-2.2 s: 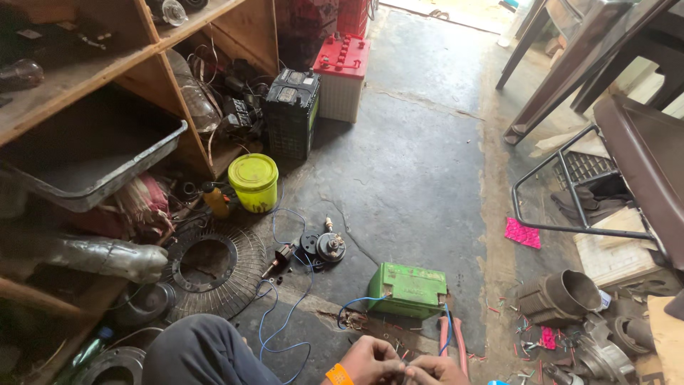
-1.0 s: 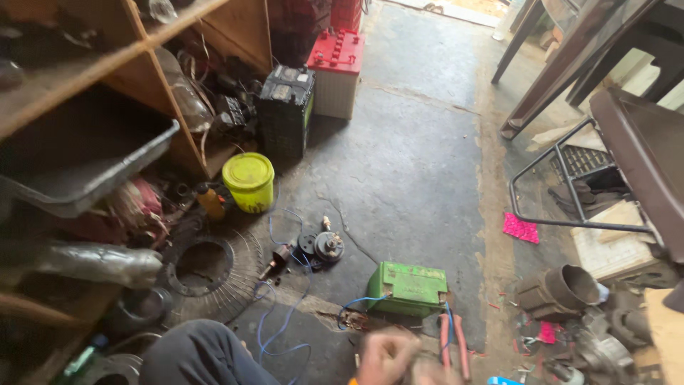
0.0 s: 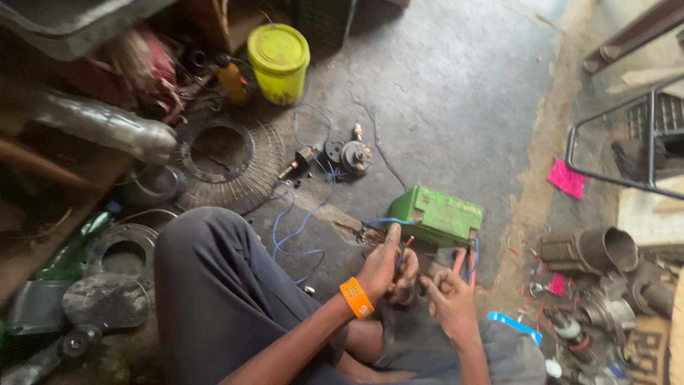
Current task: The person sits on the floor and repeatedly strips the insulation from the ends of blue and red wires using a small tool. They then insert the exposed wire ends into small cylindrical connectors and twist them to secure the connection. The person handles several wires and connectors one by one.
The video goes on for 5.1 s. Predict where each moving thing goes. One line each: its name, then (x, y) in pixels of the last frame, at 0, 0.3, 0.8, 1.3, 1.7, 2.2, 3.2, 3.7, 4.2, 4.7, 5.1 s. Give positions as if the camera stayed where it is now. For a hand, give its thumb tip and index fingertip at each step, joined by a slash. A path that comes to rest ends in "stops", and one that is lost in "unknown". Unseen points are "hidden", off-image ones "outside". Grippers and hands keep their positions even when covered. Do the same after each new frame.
short blue wire: (402, 260) (407, 265) hidden hidden hidden hidden hidden hidden (357, 348) (346, 295) (380, 287)
left hand: (393, 224)/(406, 275) (401, 240)/(412, 279) (396, 242)/(405, 281) (386, 238)/(392, 278) (382, 240)/(387, 280) (380, 246)/(388, 287) (380, 273)/(378, 270) (391, 301)/(390, 294) (390, 303)/(393, 317) (372, 253)/(375, 256) (384, 254)/(391, 260)
right hand: (424, 281)/(432, 288) (436, 284)/(432, 274) (432, 278)/(427, 267) (450, 259)/(440, 246) (440, 276)/(433, 261) (478, 291)/(479, 281) (409, 289)/(403, 287) (406, 291)/(398, 290) (399, 296)/(392, 292) (403, 286)/(388, 273) (366, 304)/(355, 306)

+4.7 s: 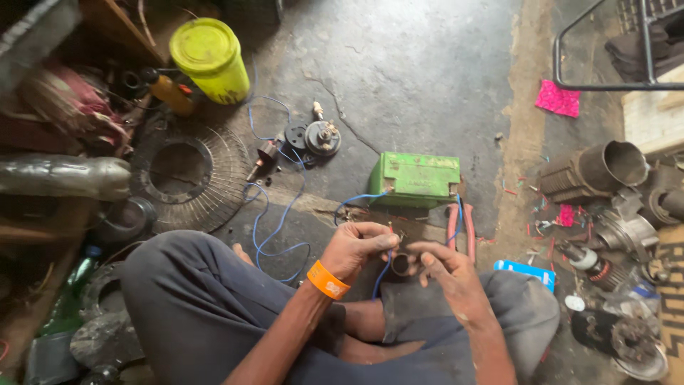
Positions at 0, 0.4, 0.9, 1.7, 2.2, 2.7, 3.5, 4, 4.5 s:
short blue wire: (382, 275) (406, 262) (404, 265) (402, 283) (427, 245) (430, 247) hidden hidden (420, 226)
small cylindrical metal connector: hidden hidden hidden hidden hidden (391, 250) (386, 220) (389, 222) (387, 231)
left hand: (393, 239)/(396, 240) (402, 237)/(409, 240) (407, 247)/(409, 250) (404, 236)/(408, 237) (362, 250)/(368, 246) (385, 254)/(385, 245) (381, 225)/(380, 217) (386, 228)/(387, 220) (384, 233)/(382, 228)
right hand: (424, 256)/(410, 248) (399, 276)/(391, 280) (399, 277)/(389, 288) (400, 268)/(396, 271) (424, 248)/(418, 234) (443, 237)/(444, 228) (395, 250)/(402, 242) (389, 256)/(392, 250) (407, 239)/(410, 224)

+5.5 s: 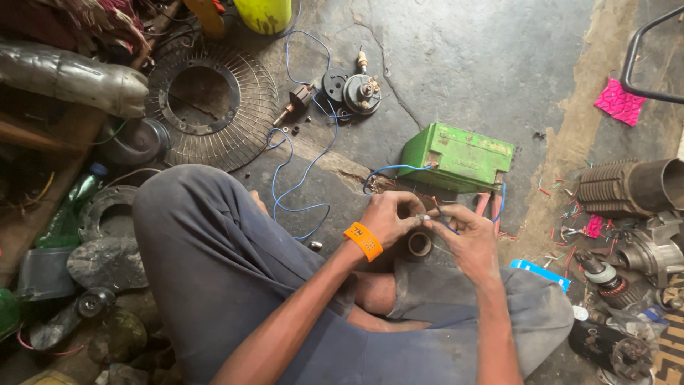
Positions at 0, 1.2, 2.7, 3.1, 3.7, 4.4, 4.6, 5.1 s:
short blue wire: (445, 221) (448, 221) outside (598, 310) (453, 222) stops
small cylindrical metal connector: (420, 218) (424, 221) hidden hidden (407, 216) (413, 226) (415, 227) (414, 232)
right hand: (427, 226)/(430, 213) (436, 224)/(433, 217) outside outside (449, 226)/(449, 214) (444, 227)/(451, 217) (440, 229)/(446, 217) (437, 228)/(440, 216)

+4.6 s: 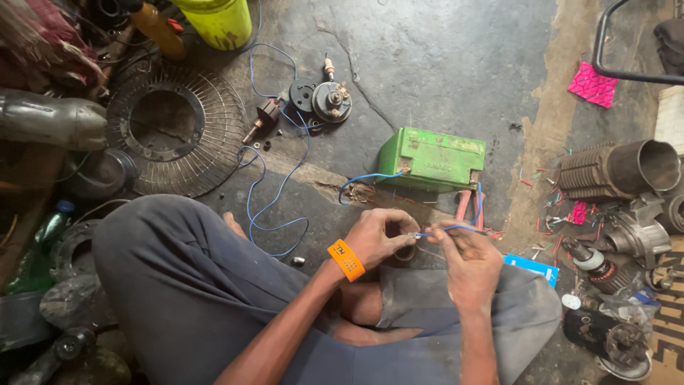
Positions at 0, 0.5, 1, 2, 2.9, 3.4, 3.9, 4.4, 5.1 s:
short blue wire: (453, 227) (452, 225) (440, 220) (445, 220) (443, 231) (447, 228) (436, 227) stops
left hand: (414, 240)/(412, 231) (416, 241)/(420, 240) (412, 240)/(418, 242) (405, 236)/(411, 236) (401, 235)/(406, 234) (407, 235)/(412, 229) (408, 233)/(404, 227) stops
right hand: (438, 234)/(442, 223) (436, 234)/(437, 222) (428, 231)/(424, 223) (421, 238)/(419, 228) (418, 236)/(417, 232) (428, 229)/(425, 229) (426, 224)/(416, 222) (425, 226)/(425, 204) (423, 228)/(428, 218)

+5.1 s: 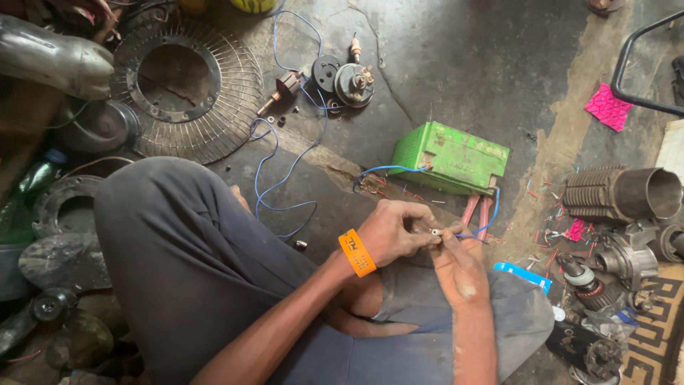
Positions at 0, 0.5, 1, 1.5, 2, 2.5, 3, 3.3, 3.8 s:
small cylindrical metal connector: (436, 232) (435, 233) (434, 233) (437, 232) (428, 220) (435, 227) (450, 253) (452, 266) (450, 269)
left hand: (435, 240)/(430, 232) (436, 238)/(427, 226) (437, 239)/(430, 227) (441, 237)/(434, 227) (435, 224)/(431, 217) (438, 237)/(435, 226) (445, 266)/(447, 249) (444, 281)/(449, 259) (439, 285)/(442, 260)
right hand: (449, 233)/(455, 224) (446, 237)/(450, 232) (445, 239)/(458, 217) (448, 238)/(445, 227) (442, 232)/(440, 224) (440, 243)/(437, 247) (453, 268)/(465, 254) (458, 276)/(467, 263) (450, 276)/(463, 263)

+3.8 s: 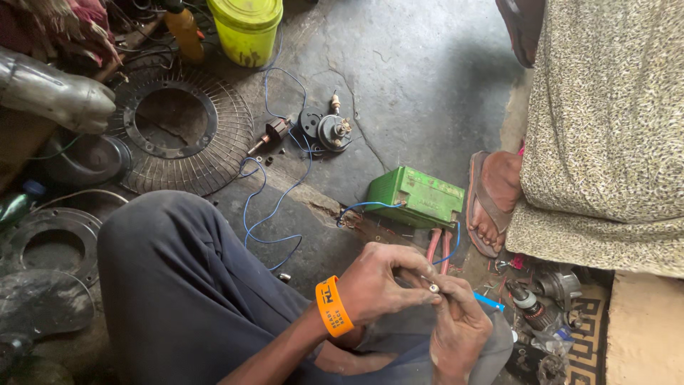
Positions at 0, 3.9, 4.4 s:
small cylindrical metal connector: (434, 288) (393, 244) (393, 252)
left hand: (431, 299)/(431, 278) (388, 232)/(383, 223) (385, 243)/(383, 233)
right hand: (431, 296)/(441, 284) (394, 258)/(392, 251) (401, 270)/(400, 261)

